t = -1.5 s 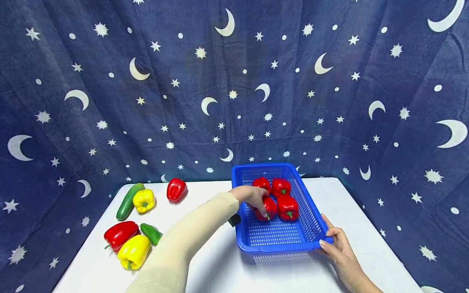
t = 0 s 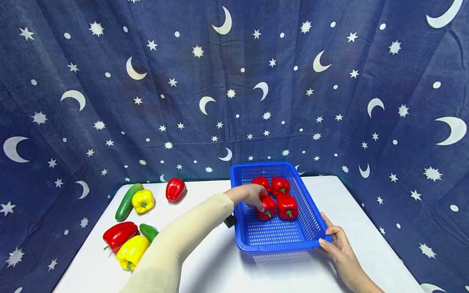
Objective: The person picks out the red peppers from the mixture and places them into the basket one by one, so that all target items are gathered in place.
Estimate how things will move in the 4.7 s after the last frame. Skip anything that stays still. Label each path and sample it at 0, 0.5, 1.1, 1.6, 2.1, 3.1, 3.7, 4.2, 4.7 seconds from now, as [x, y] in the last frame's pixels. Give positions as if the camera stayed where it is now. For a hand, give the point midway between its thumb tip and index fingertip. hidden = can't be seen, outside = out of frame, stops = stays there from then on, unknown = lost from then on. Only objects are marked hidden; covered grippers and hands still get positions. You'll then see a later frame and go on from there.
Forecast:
left hand: [267, 205] [267, 204] [266, 198] [265, 193] [259, 190] [232, 186] [205, 184] [184, 180] [174, 181]

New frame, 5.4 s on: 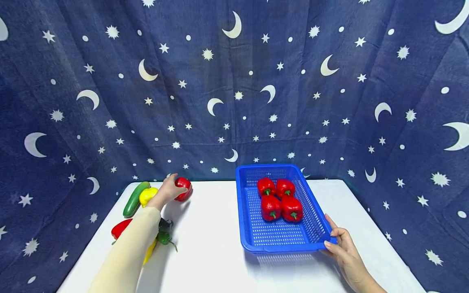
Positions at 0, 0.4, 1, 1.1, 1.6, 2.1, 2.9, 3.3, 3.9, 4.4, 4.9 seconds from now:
red bell pepper: [182, 190] [182, 190] [182, 189] [183, 189] [185, 189] [189, 193] [192, 194] [192, 195] [191, 196] [193, 191] [207, 183]
left hand: [181, 182] [181, 183] [181, 185] [181, 185] [184, 187] [191, 193] [194, 190] [192, 191] [192, 193] [195, 188] [207, 179]

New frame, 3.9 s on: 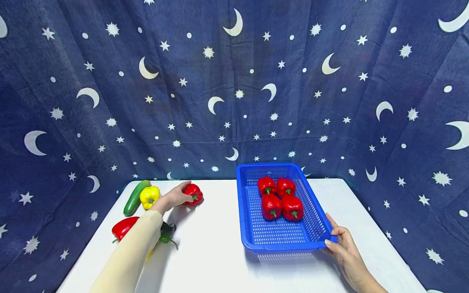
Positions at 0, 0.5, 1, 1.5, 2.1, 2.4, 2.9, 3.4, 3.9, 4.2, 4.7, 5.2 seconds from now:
red bell pepper: [192, 195] [194, 190] [207, 181] [225, 177] [248, 189] [260, 197] [283, 212] [295, 220] [296, 225] [298, 228] [305, 229] [301, 231]
left hand: [192, 192] [195, 187] [208, 178] [226, 174] [249, 186] [262, 195] [285, 211] [295, 218] [298, 225] [301, 229] [306, 230] [304, 228]

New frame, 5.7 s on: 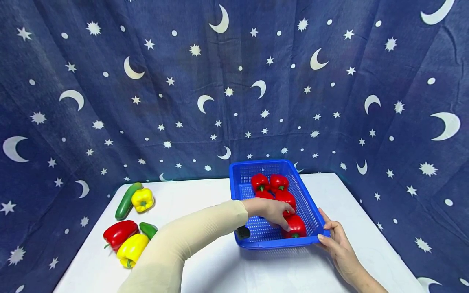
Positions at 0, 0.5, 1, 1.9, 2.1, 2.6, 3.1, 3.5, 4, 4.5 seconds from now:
red bell pepper: [119, 234] [119, 234] [119, 234] [119, 234] [119, 234] [119, 234] [119, 234] [119, 234] [114, 235] [108, 241]
left hand: [294, 224] [286, 204] [265, 193] [200, 181] [185, 181] [150, 189] [128, 212] [124, 223] [121, 226] [114, 226]

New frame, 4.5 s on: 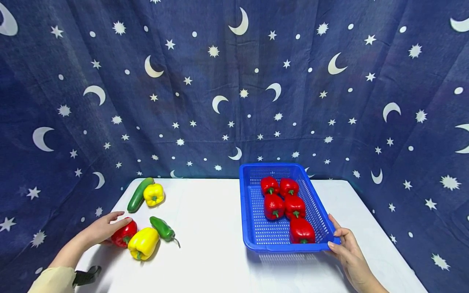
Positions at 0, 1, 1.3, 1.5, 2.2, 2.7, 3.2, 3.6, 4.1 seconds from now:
red bell pepper: [124, 232] [124, 232] [123, 231] [123, 229] [121, 219] [132, 206] [159, 200] [184, 200] [212, 202]
left hand: [127, 219] [125, 231] [124, 228] [123, 226] [120, 215] [133, 202] [159, 196] [186, 196] [214, 199]

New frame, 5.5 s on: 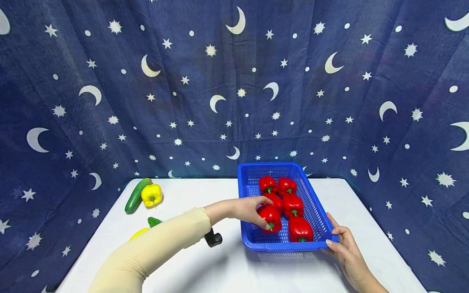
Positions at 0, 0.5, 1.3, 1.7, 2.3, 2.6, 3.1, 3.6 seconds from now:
red bell pepper: [269, 220] [275, 228] [279, 230] stops
left hand: [274, 218] [279, 226] [281, 230] [280, 230] [279, 228] [278, 228] [273, 208] [257, 197]

